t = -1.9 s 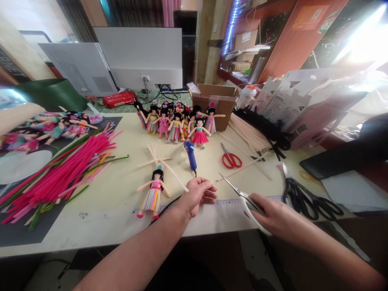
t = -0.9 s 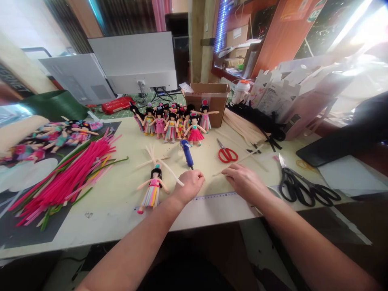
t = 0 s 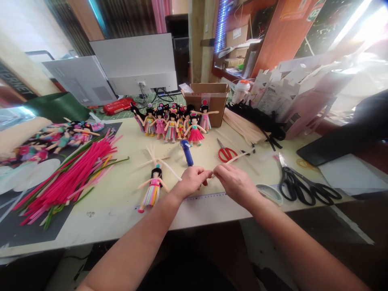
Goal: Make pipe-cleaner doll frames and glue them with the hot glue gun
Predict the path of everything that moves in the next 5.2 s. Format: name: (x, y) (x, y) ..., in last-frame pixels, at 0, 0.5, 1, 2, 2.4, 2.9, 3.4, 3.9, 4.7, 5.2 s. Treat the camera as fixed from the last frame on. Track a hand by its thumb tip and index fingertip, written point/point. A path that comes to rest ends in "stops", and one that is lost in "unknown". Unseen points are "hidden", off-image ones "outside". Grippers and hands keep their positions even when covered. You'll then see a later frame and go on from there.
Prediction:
long beige pipe cleaner: (233, 160) (230, 141) (282, 173) (223, 182) (281, 193) (288, 192) (220, 184) (277, 190) (220, 187) (280, 206)
left hand: (212, 171)/(210, 179) (218, 181)/(212, 187) (221, 195)/(219, 198) (216, 169)/(213, 175) (221, 184)/(217, 189) (224, 190)/(217, 192) (219, 176)/(214, 183) (220, 184)/(214, 192) (219, 180)/(214, 186) (220, 185)/(214, 191)
right hand: (220, 174)/(216, 177) (217, 180)/(215, 184) (228, 187)/(232, 194) (222, 182)/(215, 181) (233, 183)/(224, 186) (233, 186)/(226, 189) (222, 186)/(217, 189) (229, 186)/(221, 189) stops

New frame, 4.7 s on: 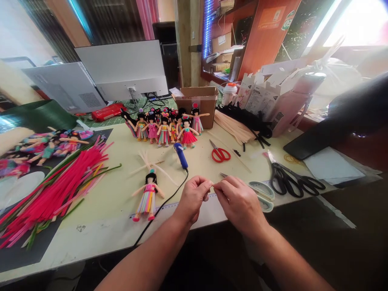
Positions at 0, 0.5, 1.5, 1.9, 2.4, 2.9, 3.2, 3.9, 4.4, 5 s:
white-handled scissors: (255, 192) (255, 192) (255, 192) (255, 192) (255, 192) (244, 187) (237, 187) (209, 169) (212, 170) (213, 171)
long beige pipe cleaner: (215, 187) (270, 201) (275, 207) (275, 210) (250, 179) (236, 151) (235, 145) (239, 153) (239, 157) (235, 158)
left hand: (213, 180)/(208, 187) (214, 185)/(209, 191) (215, 199)/(210, 205) (214, 192)/(211, 196) (202, 177)/(198, 179) (200, 159)/(196, 160) (202, 152)/(198, 153) (202, 154)/(200, 156) (202, 156)/(201, 157) (201, 158)/(200, 159)
right hand: (218, 187)/(216, 192) (220, 186)/(216, 192) (223, 200)/(219, 205) (223, 197)/(220, 202) (244, 214)/(242, 218) (253, 192)/(257, 192) (241, 196)/(242, 197) (211, 176)/(215, 183) (210, 176)/(217, 182) (209, 175)/(220, 182)

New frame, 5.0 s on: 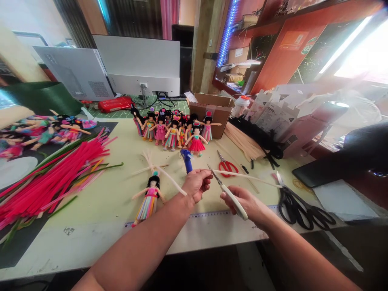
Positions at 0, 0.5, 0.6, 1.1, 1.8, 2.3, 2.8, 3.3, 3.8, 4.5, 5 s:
white-handled scissors: (227, 192) (223, 191) (224, 191) (239, 193) (244, 198) stops
long beige pipe cleaner: (246, 176) (238, 176) (242, 174) (249, 185) stops
pipe-cleaner doll with striped skirt and teal hair ornament: (151, 198) (151, 198) (151, 198) (151, 198) (151, 198) (151, 198) (145, 197) (127, 177) (143, 183) stops
blue hot glue gun: (187, 160) (187, 160) (187, 160) (187, 160) (187, 160) (187, 160) (193, 164) (221, 162) (184, 185) (180, 187) (180, 187)
left hand: (211, 172)/(209, 173) (210, 174)/(207, 174) (210, 174)/(207, 175) (209, 172)/(206, 174) (162, 222)/(158, 224) (138, 196)/(138, 199) (139, 194)/(138, 197) (118, 176)/(117, 179) (135, 190)/(138, 192) stops
right hand: (219, 192)/(229, 202) (216, 193)/(227, 201) (216, 193)/(227, 201) (243, 199)/(249, 202) (195, 222)/(194, 224) (187, 169)/(190, 168) (181, 170)/(183, 169) (198, 174)/(197, 167) (160, 195)/(163, 195) (159, 196)/(165, 205) (158, 195)/(165, 204)

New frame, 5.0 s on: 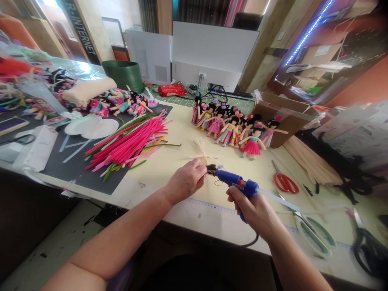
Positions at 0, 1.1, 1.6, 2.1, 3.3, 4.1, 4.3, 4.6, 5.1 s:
pipe-cleaner doll with striped skirt and teal hair ornament: (206, 171) (206, 170) (207, 170) (207, 171) (208, 171) (204, 165) (211, 164) (223, 168) (248, 191)
blue hot glue gun: (238, 185) (240, 184) (241, 185) (242, 185) (239, 187) (293, 184) (285, 179) (278, 181) (286, 184)
left hand: (204, 175)/(205, 176) (204, 175)/(203, 177) (203, 175)/(204, 177) (204, 174)/(204, 177) (205, 174)/(204, 177) (200, 161)/(200, 163) (208, 160)/(208, 161) (222, 163)/(221, 165) (253, 180)/(246, 182)
right hand: (229, 185)/(228, 196) (232, 186)/(231, 197) (232, 187)/(232, 199) (234, 186)/(233, 199) (231, 190)/(234, 196) (283, 182)/(276, 186) (273, 178)/(271, 185) (271, 185)/(272, 193) (262, 180)/(256, 175)

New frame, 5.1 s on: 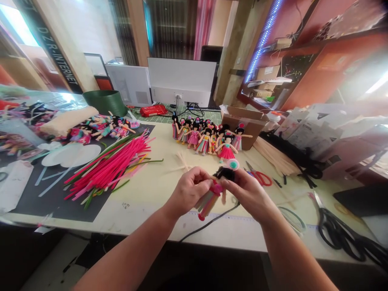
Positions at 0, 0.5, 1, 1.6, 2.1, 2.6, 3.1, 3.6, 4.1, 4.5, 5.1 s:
pipe-cleaner doll with striped skirt and teal hair ornament: (215, 191) (216, 200) (214, 201) (214, 200) (213, 200) (214, 201) (214, 201) (214, 202) (214, 203) (215, 202) (200, 188)
left hand: (214, 180)/(210, 183) (212, 177)/(210, 178) (212, 178)/(210, 179) (214, 179)/(211, 180) (213, 180)/(209, 181) (212, 178)/(209, 180) (211, 181)/(208, 182) (210, 181)/(209, 183) (211, 181)/(209, 183) (208, 175)/(206, 174) (205, 182)/(207, 178)
right hand: (220, 179)/(218, 176) (222, 185)/(218, 177) (220, 186)/(217, 179) (219, 186)/(217, 179) (218, 187)/(217, 179) (218, 187)/(217, 179) (217, 188)/(216, 180) (217, 187)/(216, 180) (217, 188)/(216, 181) (219, 187)/(218, 178) (261, 185)/(258, 191)

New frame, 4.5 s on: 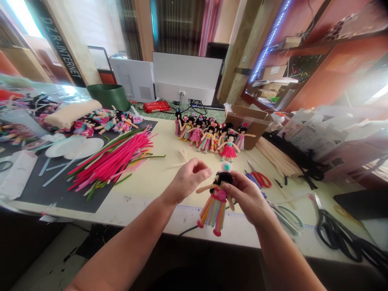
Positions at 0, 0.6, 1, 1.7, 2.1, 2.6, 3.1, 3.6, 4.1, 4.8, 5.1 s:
pipe-cleaner doll with striped skirt and teal hair ornament: (218, 199) (203, 184) (202, 181) (201, 181) (202, 161) (193, 160) (195, 162) stops
blue hot glue gun: (253, 180) (253, 180) (252, 185) (276, 172) (265, 155) (242, 145) (241, 147) stops
left hand: (212, 171)/(210, 171) (209, 179)/(210, 175) (208, 177)/(210, 173) (206, 178)/(207, 173) (207, 154)/(206, 150) (197, 151)/(198, 155) (199, 154)/(199, 158) stops
right hand: (223, 184)/(221, 176) (264, 184)/(261, 190) (247, 184)/(253, 200) (270, 183)/(278, 184) (252, 169)/(245, 166) (235, 152)/(229, 161) (233, 155)/(230, 164) (233, 155)/(229, 157) stops

